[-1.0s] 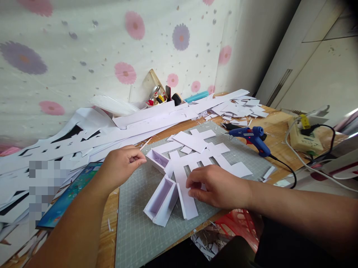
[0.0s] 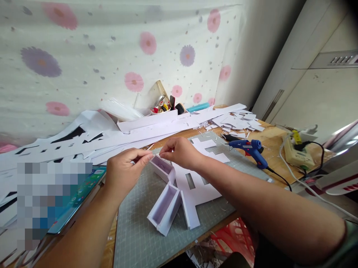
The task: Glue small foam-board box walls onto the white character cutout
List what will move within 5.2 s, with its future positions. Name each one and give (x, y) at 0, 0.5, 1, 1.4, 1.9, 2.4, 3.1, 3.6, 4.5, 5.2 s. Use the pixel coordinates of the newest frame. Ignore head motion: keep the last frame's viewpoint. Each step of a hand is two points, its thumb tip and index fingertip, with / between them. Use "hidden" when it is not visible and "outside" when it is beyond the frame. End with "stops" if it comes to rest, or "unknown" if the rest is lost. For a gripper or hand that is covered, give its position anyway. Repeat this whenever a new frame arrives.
left hand: (150, 155)/(152, 155) (147, 153)/(150, 153) (154, 160)/(156, 161) (152, 160)/(159, 157) (152, 156)/(155, 158) (171, 204)/(165, 208) (174, 207)/(174, 212) (174, 207)/(174, 212) (177, 208)/(178, 212) (177, 208)/(180, 210)
right hand: (161, 156)/(159, 159) (155, 157)/(155, 160) (164, 166)/(162, 164) (171, 160)/(160, 158) (190, 176)/(183, 176) (192, 242)/(183, 196) (188, 231)/(181, 214) (190, 228)/(187, 222) (191, 227)/(185, 218) (192, 227)/(182, 214)

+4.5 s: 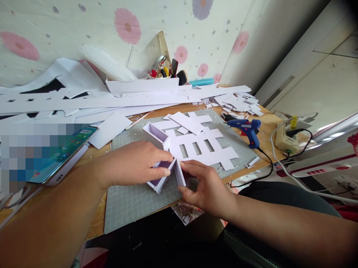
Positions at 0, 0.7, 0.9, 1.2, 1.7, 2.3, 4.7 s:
narrow white foam-board wall strip: (180, 174) (180, 175) (180, 175) (180, 175) (180, 174) (179, 177) (181, 182)
left hand: (169, 170)/(169, 175) (169, 171)/(171, 173) (168, 171)/(171, 173) (169, 170)/(169, 174) (166, 170)/(163, 174) (166, 173)/(160, 175) (63, 141)/(82, 135)
right hand: (180, 186)/(175, 179) (182, 186)/(173, 176) (182, 186)/(174, 177) (182, 186)/(175, 177) (182, 186)/(174, 175) (184, 186)/(170, 171) (181, 187)/(175, 164)

